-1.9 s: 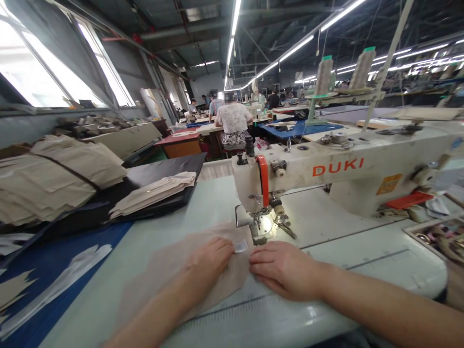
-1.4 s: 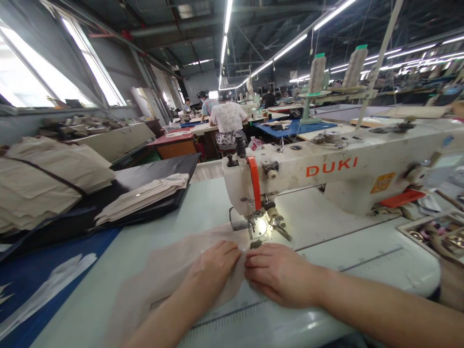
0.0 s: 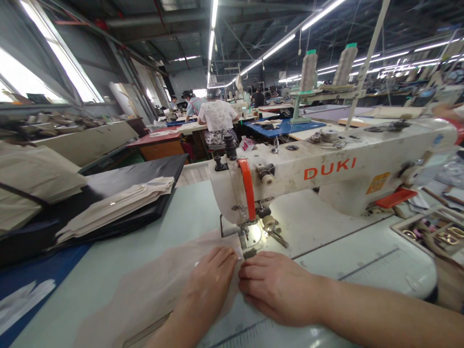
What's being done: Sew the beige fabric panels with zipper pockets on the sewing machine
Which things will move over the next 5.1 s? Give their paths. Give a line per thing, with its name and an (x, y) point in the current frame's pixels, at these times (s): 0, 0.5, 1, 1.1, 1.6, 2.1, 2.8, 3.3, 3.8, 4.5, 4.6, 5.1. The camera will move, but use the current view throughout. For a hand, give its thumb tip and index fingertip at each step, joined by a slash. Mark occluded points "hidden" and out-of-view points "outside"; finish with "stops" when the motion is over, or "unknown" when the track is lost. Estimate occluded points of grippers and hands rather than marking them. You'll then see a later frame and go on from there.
beige fabric panel with zipper pocket: (165, 295) (165, 296) (164, 299) (167, 296) (179, 275) (181, 269) (184, 263) (132, 337) outside (114, 200) (110, 207) (110, 207)
small white label: hidden hidden hidden hidden hidden hidden hidden (222, 270) outside hidden hidden hidden
left hand: (224, 265)/(238, 263) (225, 263)/(239, 262) (232, 276)/(240, 255) (233, 276)/(241, 254) (241, 260)/(249, 243) (241, 258)/(249, 240) (242, 247)/(246, 235) (208, 294)/(212, 255) outside/(90, 336) (116, 220)/(111, 211) (57, 244)/(49, 240) unknown
right hand: (244, 303)/(242, 295) (245, 286)/(244, 285) (244, 266)/(245, 263) (245, 263)/(247, 261) (251, 250)/(253, 252) (251, 247)/(253, 249) (253, 248)/(256, 252) (253, 255)/(253, 261) (251, 271)/(248, 280) (258, 274)/(248, 275) (257, 275)/(248, 277) (250, 274)/(246, 278)

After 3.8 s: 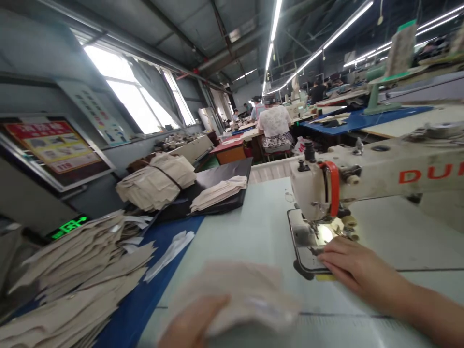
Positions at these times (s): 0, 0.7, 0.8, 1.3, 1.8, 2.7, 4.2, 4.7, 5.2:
beige fabric panel with zipper pocket: (232, 295) (219, 187) stops
beige fabric panel with zipper pocket: (112, 268) (112, 268) (108, 268) (92, 268) (75, 268) (67, 270) (258, 267) stops
left hand: (200, 282)/(217, 263) (216, 200)/(213, 194) (194, 209)/(191, 206) unknown
right hand: (324, 260)/(319, 268) (329, 267)/(318, 265) (328, 267)/(318, 267) (322, 263)/(316, 267) (323, 264)/(318, 269) (324, 266)/(319, 270) (319, 285)/(305, 285) (318, 284)/(302, 280) (320, 285)/(303, 278)

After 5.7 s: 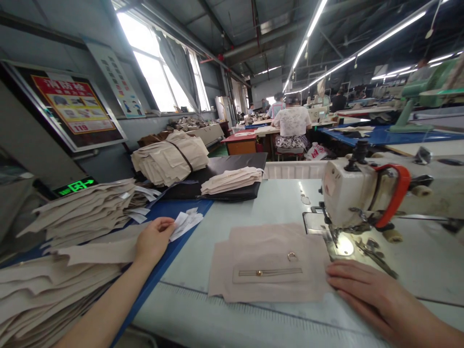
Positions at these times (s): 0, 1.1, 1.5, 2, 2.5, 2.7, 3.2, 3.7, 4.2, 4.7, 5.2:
beige fabric panel with zipper pocket: (268, 263) (261, 257) (262, 249) (263, 243) (262, 242) (263, 243) (262, 244) (266, 244) (271, 240) (273, 238) (269, 237)
small white label: (179, 222) (316, 247) (323, 253) hidden hidden hidden hidden hidden hidden hidden hidden
left hand: (174, 223)/(173, 224) (303, 249)/(313, 257) (305, 247)/(317, 256) (312, 246)/(321, 254) (310, 249)/(320, 254) (310, 250)/(321, 256) (311, 258)/(323, 254) (324, 261)/(331, 249) (329, 254)/(335, 245) (328, 251)/(335, 241) (329, 248)/(336, 243)
right hand: (340, 294)/(322, 283) (340, 296)/(330, 293) (335, 291)/(327, 285) (336, 290)/(331, 288) (337, 288)/(332, 289) (338, 273)/(332, 275) (331, 264)/(330, 262) (336, 255)/(337, 256) (341, 250)/(340, 254) stops

